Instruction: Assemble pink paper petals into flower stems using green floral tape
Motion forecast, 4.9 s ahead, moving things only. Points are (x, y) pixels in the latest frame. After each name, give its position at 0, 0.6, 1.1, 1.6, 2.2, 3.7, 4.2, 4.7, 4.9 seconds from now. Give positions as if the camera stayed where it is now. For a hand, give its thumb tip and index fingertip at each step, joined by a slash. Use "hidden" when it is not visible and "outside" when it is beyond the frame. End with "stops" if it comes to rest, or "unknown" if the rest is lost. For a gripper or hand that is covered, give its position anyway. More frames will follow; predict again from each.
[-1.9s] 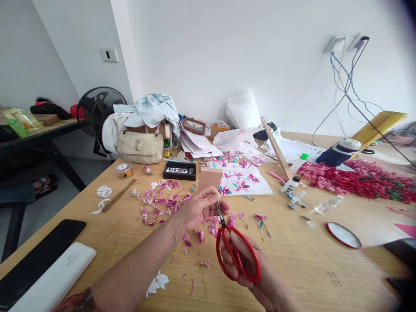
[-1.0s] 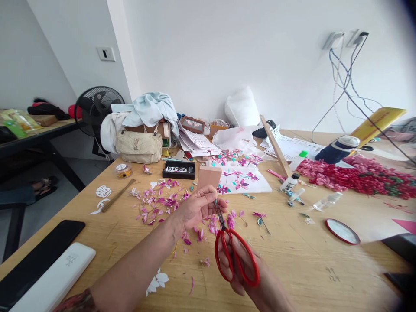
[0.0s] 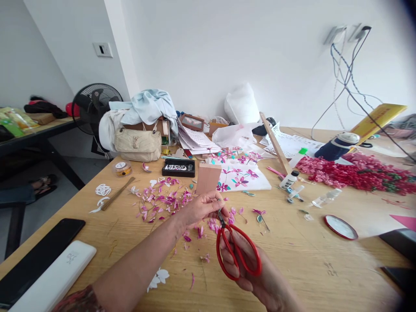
red-handled scissors: (235, 246) (243, 255) (273, 266) (343, 279) (347, 280) stops
small teal thread spool: hidden hidden hidden (259, 256) (259, 256) (259, 256) (259, 256) (314, 256) (317, 253)
large white-handled scissors: hidden hidden hidden hidden outside (345, 270) (372, 279) (375, 287) (375, 287)
left hand: (226, 202)/(222, 209) (218, 195)/(215, 200) (239, 213)/(236, 215) (237, 206)/(233, 207) (240, 208)/(236, 214) unknown
right hand: (232, 231)/(223, 246) (240, 239)/(230, 257) (266, 249)/(254, 260) (334, 267)/(349, 290) (262, 255)/(256, 240) (348, 277)/(345, 271) (378, 287)/(370, 276) (315, 256)/(303, 249) (303, 250)/(293, 239)

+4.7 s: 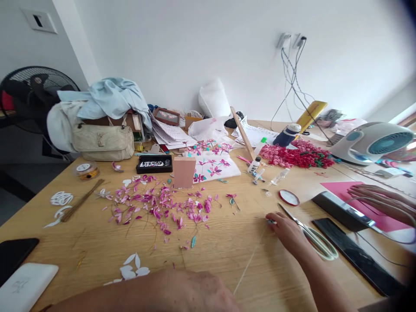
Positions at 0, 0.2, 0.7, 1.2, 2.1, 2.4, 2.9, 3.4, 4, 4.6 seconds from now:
teal leaf on a wire stem: (193, 242) (193, 242) (193, 242) (193, 242) (193, 242) (193, 242) (193, 242) (194, 243) (192, 182) (181, 168)
right hand: (272, 223)/(265, 219) (263, 220)/(256, 213) (247, 276)/(240, 286) (209, 224)/(204, 229) (205, 201)/(207, 207) (207, 192)/(207, 197) (208, 241)/(205, 243) (211, 239)/(209, 247) (200, 193)/(201, 198) (191, 197)/(193, 201)

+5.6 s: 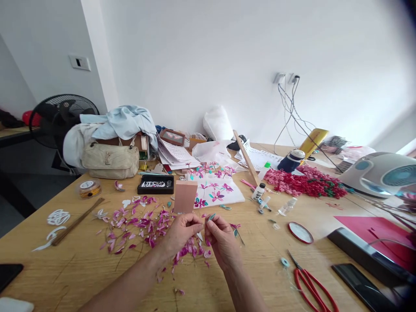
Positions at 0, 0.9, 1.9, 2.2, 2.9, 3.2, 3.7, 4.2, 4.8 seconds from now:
teal leaf on a wire stem: (211, 218) (215, 217) (228, 218) (222, 221) (212, 227) (208, 229) (208, 229) (209, 229) (215, 224)
left hand: (205, 225)/(202, 230) (208, 227)/(202, 233) (198, 213)/(201, 222) (208, 224)/(204, 232) (203, 223)/(202, 228) (205, 227)/(205, 229) (206, 231)/(201, 235) (206, 231)/(201, 235) (204, 228)/(200, 233)
right hand: (209, 220)/(210, 224) (209, 219)/(209, 224) (218, 219)/(218, 220) (210, 223)/(212, 223) (216, 222)/(217, 231) (209, 226)/(211, 236) (211, 226)/(213, 236) (215, 223)/(215, 232) (219, 218)/(220, 227)

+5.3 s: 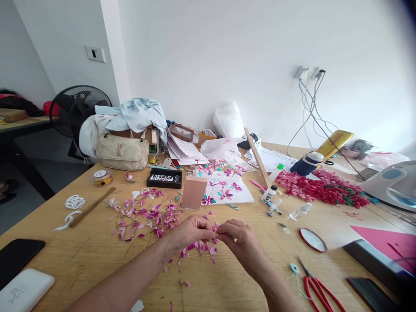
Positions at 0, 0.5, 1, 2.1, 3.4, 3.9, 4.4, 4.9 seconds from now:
left hand: (219, 236)/(213, 241) (222, 240)/(215, 246) (226, 233)/(224, 240) (233, 221)/(233, 214) (229, 218)/(229, 215) (229, 219)/(229, 215) (229, 219)/(229, 216) (238, 219)/(241, 221)
right hand: (218, 232)/(216, 238) (221, 235)/(219, 244) (241, 218)/(239, 225) unknown

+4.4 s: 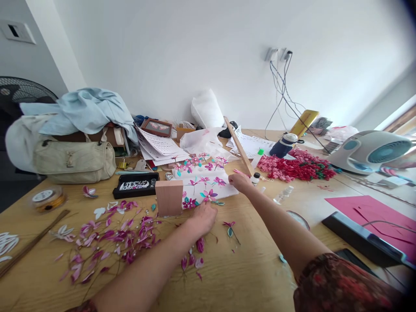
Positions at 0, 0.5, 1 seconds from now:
left hand: (213, 220)/(214, 217) (221, 224)/(225, 225) (143, 239)/(161, 228)

